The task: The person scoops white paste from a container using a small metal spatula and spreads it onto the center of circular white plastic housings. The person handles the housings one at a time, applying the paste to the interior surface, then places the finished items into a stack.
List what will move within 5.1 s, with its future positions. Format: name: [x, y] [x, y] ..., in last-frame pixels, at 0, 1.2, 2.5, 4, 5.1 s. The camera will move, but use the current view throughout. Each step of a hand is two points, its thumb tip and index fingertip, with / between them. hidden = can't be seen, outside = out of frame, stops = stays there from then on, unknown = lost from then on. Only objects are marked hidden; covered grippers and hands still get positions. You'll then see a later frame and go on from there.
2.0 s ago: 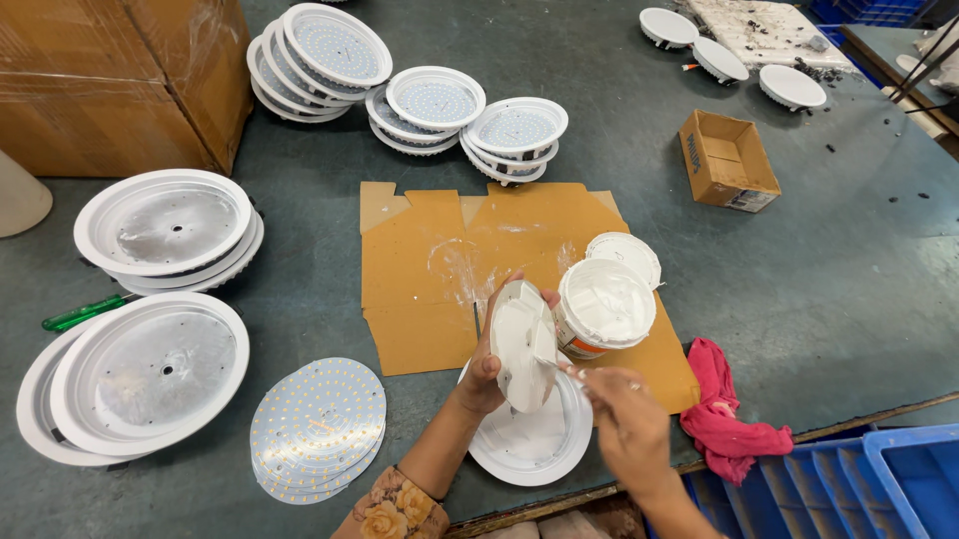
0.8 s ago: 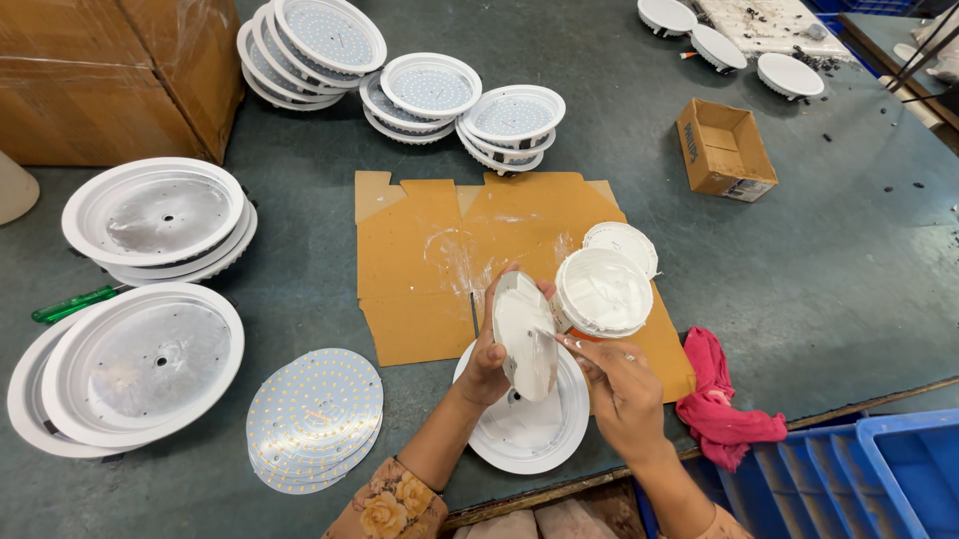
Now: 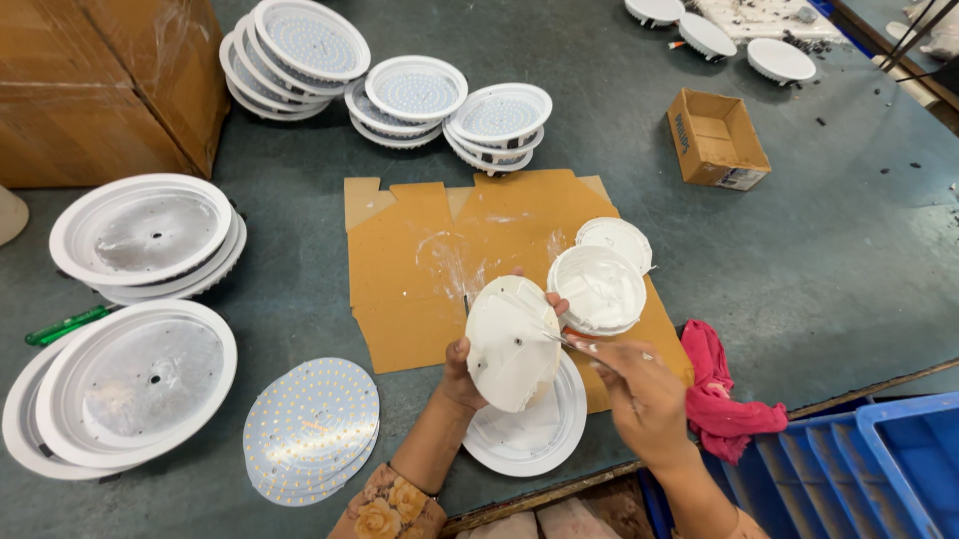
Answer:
round LED circuit board: [512, 343] [532, 350] [530, 328] [529, 329] [520, 354]
small metal spatula: [566, 341] [593, 320] [522, 353] [520, 344] [616, 350]
left hand: [464, 340]/[521, 273] [500, 368]/[540, 282] [496, 354]/[520, 264] [495, 348]/[520, 265] [455, 348]/[536, 277]
right hand: [599, 364]/[588, 341] [604, 331]/[604, 310] [534, 382]/[524, 354] [553, 369]/[540, 353] [639, 373]/[642, 355]

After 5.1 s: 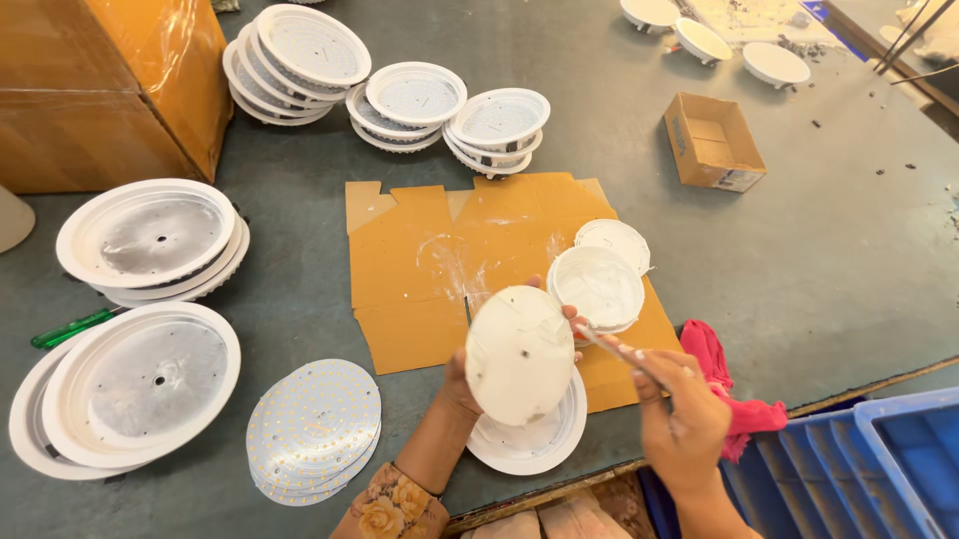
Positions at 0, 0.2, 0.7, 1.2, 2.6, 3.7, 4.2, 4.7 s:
round LED circuit board: [520, 355] [506, 350] [471, 326] [448, 311] [529, 411] [535, 419] stops
small metal spatula: [614, 350] [673, 359] [673, 355] [552, 422] [582, 445] stops
left hand: [456, 348]/[536, 278] [429, 335]/[526, 277] [398, 321]/[481, 260] [373, 313]/[450, 247] [477, 408]/[572, 343] [493, 429]/[583, 358] stops
right hand: [638, 372]/[641, 355] [689, 369]/[689, 350] [700, 365]/[694, 346] [590, 444]/[567, 434] [591, 408]/[582, 403] stops

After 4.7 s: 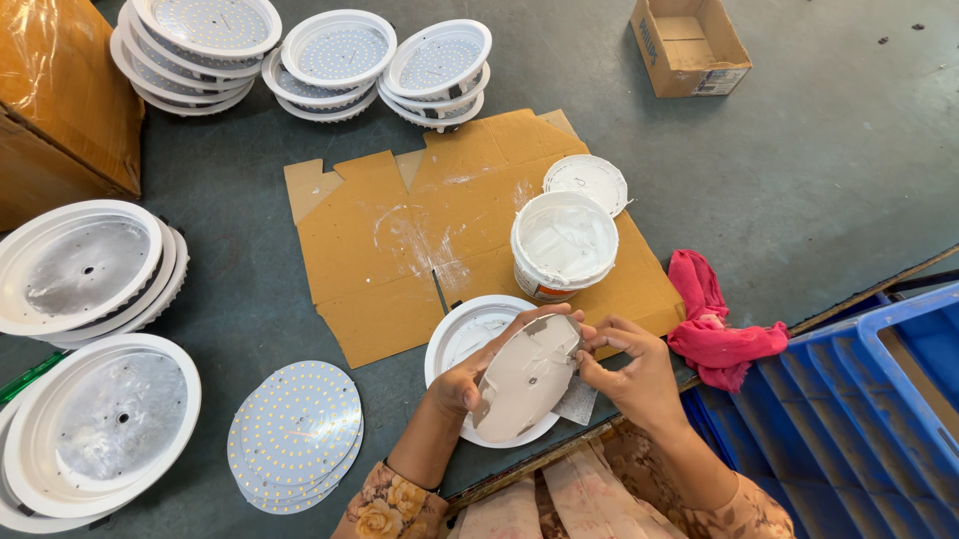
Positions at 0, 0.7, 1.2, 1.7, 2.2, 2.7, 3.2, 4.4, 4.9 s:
round LED circuit board: [527, 379] [487, 340] [447, 302] [390, 339] [499, 353] [481, 352] [311, 206] [228, 140] [228, 140]
small metal spatula: [577, 400] [577, 400] [555, 390] [583, 316] [643, 346] [648, 332] [652, 327] hidden hidden
round white plastic housing: [477, 356] [477, 356] [477, 356] [477, 356] [477, 356] [496, 367] [309, 210] [227, 140] [227, 140]
stack of white LED housings: [436, 72] [436, 72] [436, 72] [436, 72] [436, 72] [436, 72] [436, 72] [418, 42] [384, 7]
stack of white LED housings: [327, 66] [327, 66] [327, 66] [327, 66] [327, 66] [327, 66] [327, 66] [327, 66] [298, 66]
left hand: [472, 403]/[566, 306] [410, 340]/[505, 259] [368, 309]/[441, 230] [360, 370]/[397, 260] [525, 418]/[522, 310] [433, 344]/[411, 357] [289, 221]/[304, 249] [446, 77]/[458, 61] [374, 110]/[385, 102]
right hand: [578, 358]/[581, 351] [618, 339]/[602, 340] [589, 413]/[569, 394] [610, 319]/[601, 309] [664, 349]/[654, 337] [656, 336]/[650, 328] [660, 321]/[646, 313] unknown

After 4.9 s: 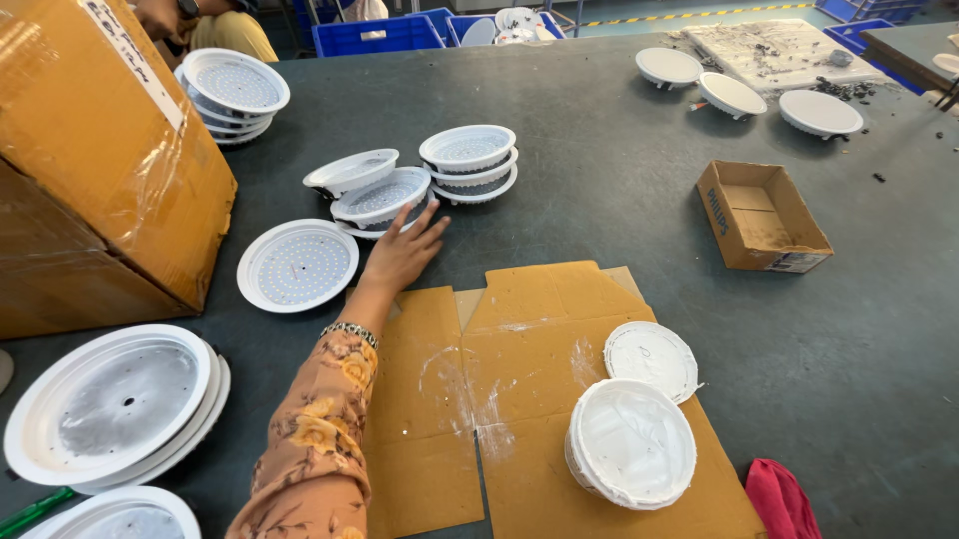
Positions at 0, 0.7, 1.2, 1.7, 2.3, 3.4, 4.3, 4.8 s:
small metal spatula: hidden hidden outside [868, 534] [812, 484] hidden [676, 399] [635, 422]
round white plastic housing: [120, 518] [120, 518] [120, 518] [120, 518] [120, 518] [105, 523] [509, 478] [534, 496]
stack of white LED housings: [376, 199] [338, 167] stops
left hand: [438, 241]/[449, 233] [451, 204]/[459, 197] [676, 514]/[699, 488] [705, 527]/[717, 503] [671, 531]/[686, 517] outside [469, 450]/[454, 455] [486, 456]/[473, 446]

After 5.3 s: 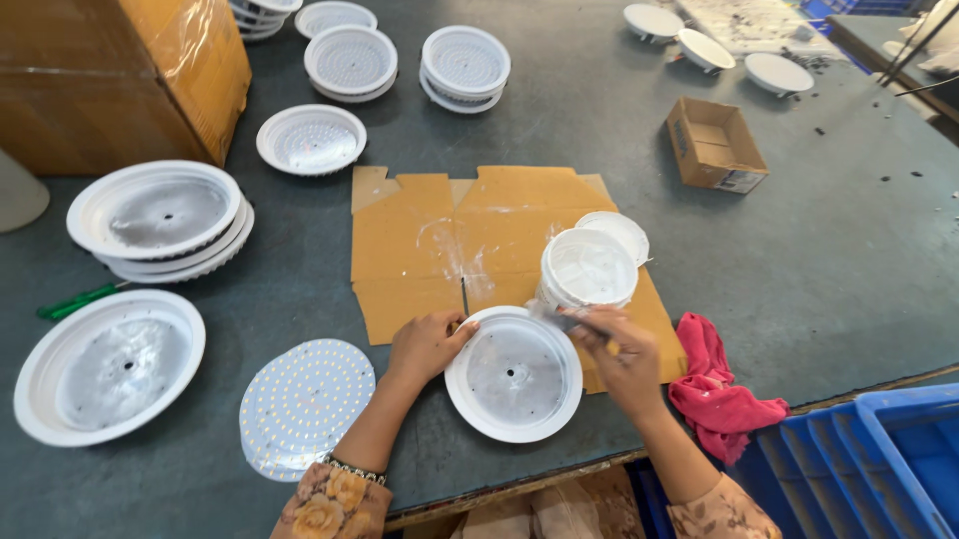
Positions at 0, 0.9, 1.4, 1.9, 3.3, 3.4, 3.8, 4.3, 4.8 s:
small metal spatula: [566, 319] [539, 375] [541, 356] [573, 368] [666, 265] [668, 258] [603, 304] [497, 368] [524, 423]
left hand: [477, 326]/[465, 326] [486, 335]/[475, 335] [493, 328]/[482, 328] [491, 328]/[479, 326] [489, 331]/[485, 330] [490, 332]/[485, 330] [492, 329]/[491, 327] [498, 326]/[499, 325] [504, 331]/[502, 327]
right hand: [580, 336]/[576, 319] [560, 399]/[540, 381] [570, 383]/[544, 363] [600, 389]/[582, 371] [681, 272]/[678, 256] [685, 267]/[681, 250] [630, 308]/[625, 294] [525, 386]/[495, 374] [547, 461]/[524, 437]

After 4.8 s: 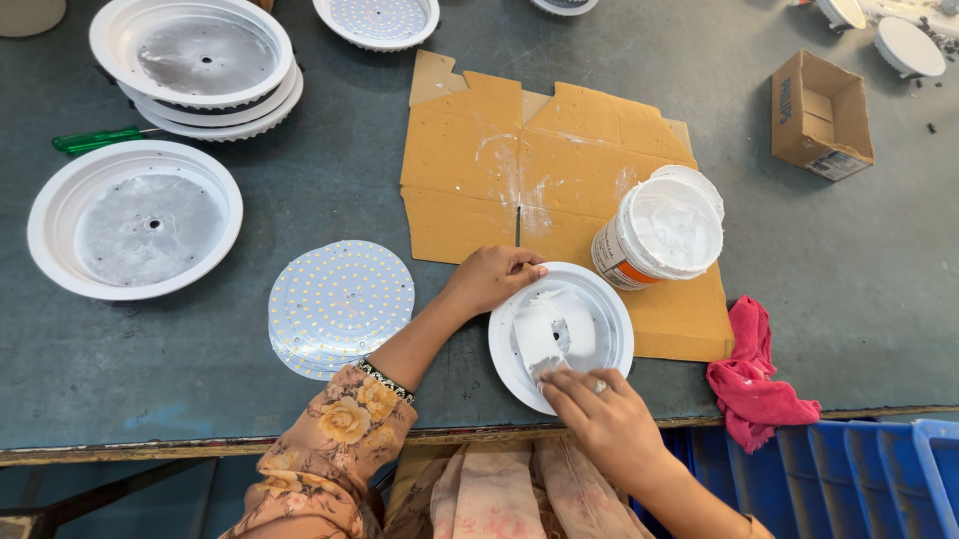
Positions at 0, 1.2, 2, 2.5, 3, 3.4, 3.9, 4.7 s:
small metal spatula: [551, 370] [568, 360] [580, 310] [589, 337] [572, 349] [579, 351] [560, 363] [586, 354]
right hand: [567, 410]/[550, 383] [568, 389]/[564, 363] [599, 334]/[590, 313] [612, 365]/[599, 342] [588, 368]/[580, 348] [590, 366]/[583, 346] [574, 378]/[566, 358] [597, 386]/[584, 364]

